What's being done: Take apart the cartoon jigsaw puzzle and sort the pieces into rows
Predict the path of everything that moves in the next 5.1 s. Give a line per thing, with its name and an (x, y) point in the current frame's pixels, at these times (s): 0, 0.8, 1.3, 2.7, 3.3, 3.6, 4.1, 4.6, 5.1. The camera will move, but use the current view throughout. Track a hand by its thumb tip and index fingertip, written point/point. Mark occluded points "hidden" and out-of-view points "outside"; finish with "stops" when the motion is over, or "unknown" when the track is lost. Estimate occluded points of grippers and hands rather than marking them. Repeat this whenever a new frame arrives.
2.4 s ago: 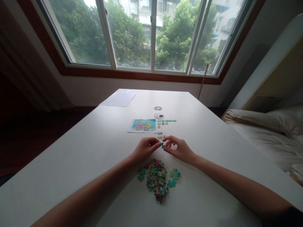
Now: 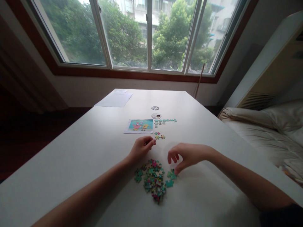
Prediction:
green puzzle piece: (171, 175) (162, 147) (162, 146) (161, 125) stops
green patterned puzzle piece: (174, 173) (174, 173) (174, 173) (174, 173) (174, 173) (173, 172) (164, 146) (161, 145) (167, 136)
left hand: (156, 140)/(155, 146) (160, 149)/(160, 151) (160, 146)/(158, 151) (157, 143)/(157, 148) (157, 143)/(156, 147) (157, 142)/(156, 147) (160, 146)/(159, 150) (159, 145)/(158, 150) (158, 144)/(158, 149)
right hand: (177, 173)/(171, 165) (164, 147)/(165, 147) (166, 148)/(164, 146) (164, 125)/(163, 125) (164, 135)/(163, 136) (178, 179)/(172, 168) (167, 147)/(166, 146) (166, 145)/(165, 143) (171, 138)/(170, 138)

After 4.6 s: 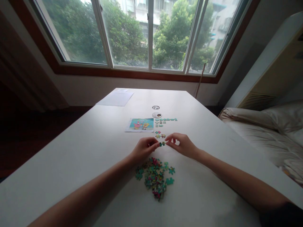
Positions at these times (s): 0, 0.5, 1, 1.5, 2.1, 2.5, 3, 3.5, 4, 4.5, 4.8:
green patterned puzzle piece: (162, 144) (168, 135) (170, 131) (170, 137) stops
green puzzle piece: (171, 170) (171, 170) (171, 170) (171, 170) (171, 170) (171, 170) (166, 150) (165, 150) (162, 144) (170, 132) (175, 134)
left hand: (160, 144)/(158, 149) (159, 143)/(159, 147) (159, 143)/(158, 147) (159, 143)/(159, 147) (159, 143)/(159, 148) (159, 142)/(158, 147) (162, 148)/(161, 152) (163, 150)/(162, 153) (161, 144)/(160, 149) (158, 143)/(158, 147) (158, 143)/(157, 147)
right hand: (167, 144)/(166, 142) (171, 137)/(171, 137) (175, 133)/(173, 133) (174, 136)/(172, 136) (172, 136)/(171, 135) (175, 176)/(171, 166) (168, 153)/(169, 150) (166, 150)/(167, 147) (167, 146)/(166, 145) (174, 133)/(173, 132) (179, 134)/(178, 134)

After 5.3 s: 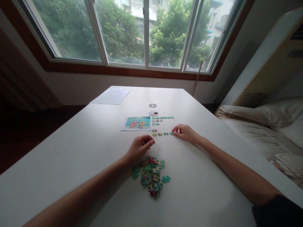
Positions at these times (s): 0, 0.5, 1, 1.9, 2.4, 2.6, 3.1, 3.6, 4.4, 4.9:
light green puzzle piece: (162, 164) (162, 164) (162, 163) (159, 143) (157, 144) (158, 144) (163, 134) (163, 123) stops
right hand: (175, 134)/(173, 133) (169, 141)/(168, 140) (165, 164)/(165, 158) (160, 146)/(160, 140) (159, 151)/(159, 141) (160, 149)/(160, 142) (165, 140)/(164, 134) (164, 127)/(164, 124) (162, 127)/(163, 126) (171, 185)/(170, 175)

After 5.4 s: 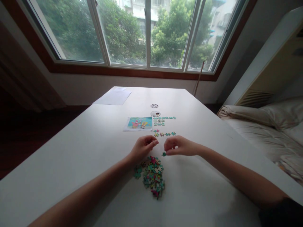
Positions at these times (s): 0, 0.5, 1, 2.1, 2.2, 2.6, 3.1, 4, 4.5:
teal edge puzzle piece: (164, 154) (161, 143) (161, 142) (171, 125) (175, 120) (178, 119) stops
left hand: (159, 142)/(158, 145) (159, 143)/(159, 148) (159, 142)/(159, 146) (158, 141)/(158, 146) (157, 141)/(158, 145) (157, 141)/(158, 145) (157, 141)/(158, 145) (151, 145)/(150, 149) (149, 155)/(151, 156)
right hand: (167, 157)/(167, 154) (164, 143)/(163, 142) (165, 140)/(165, 143) (175, 124)/(175, 127) (178, 120)/(178, 123) (180, 118)/(181, 119) (179, 118)/(179, 117) (160, 163)/(157, 159) (156, 165)/(153, 159)

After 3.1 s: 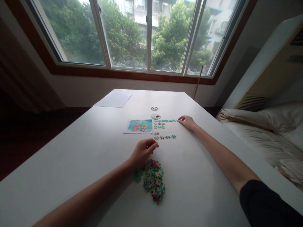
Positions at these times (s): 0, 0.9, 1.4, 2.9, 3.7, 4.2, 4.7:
magenta puzzle piece: (153, 164) (153, 164) (154, 163) (157, 158) (169, 142) (166, 135) (162, 133)
left hand: (158, 144)/(158, 148) (151, 149)/(150, 152) (149, 158)/(152, 159) (156, 159)/(155, 162) (152, 149)/(151, 153) stops
right hand: (179, 121)/(179, 120) (160, 166)/(157, 163) (157, 169)/(154, 162) (162, 159)/(161, 159) (172, 143)/(171, 146) (169, 136)/(169, 138) (165, 132)/(166, 133)

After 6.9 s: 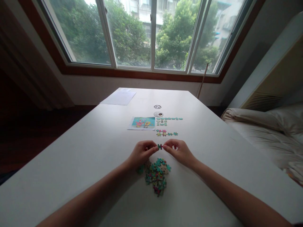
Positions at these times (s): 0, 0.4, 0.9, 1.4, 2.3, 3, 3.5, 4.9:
teal and pink puzzle piece: (160, 146) (169, 135) (170, 131) stops
left hand: (159, 147)/(157, 152) (156, 145)/(155, 148) (156, 144)/(154, 148) (155, 144)/(154, 148) (152, 138)/(157, 135) (155, 136)/(161, 131) (154, 137)/(160, 132) (160, 141)/(166, 138)
right hand: (164, 146)/(164, 148) (172, 137)/(171, 139) (172, 131)/(173, 134) (172, 129)/(173, 130) (170, 130)/(170, 130) (167, 133)/(164, 132) (169, 132)/(167, 131) (172, 141)/(171, 136)

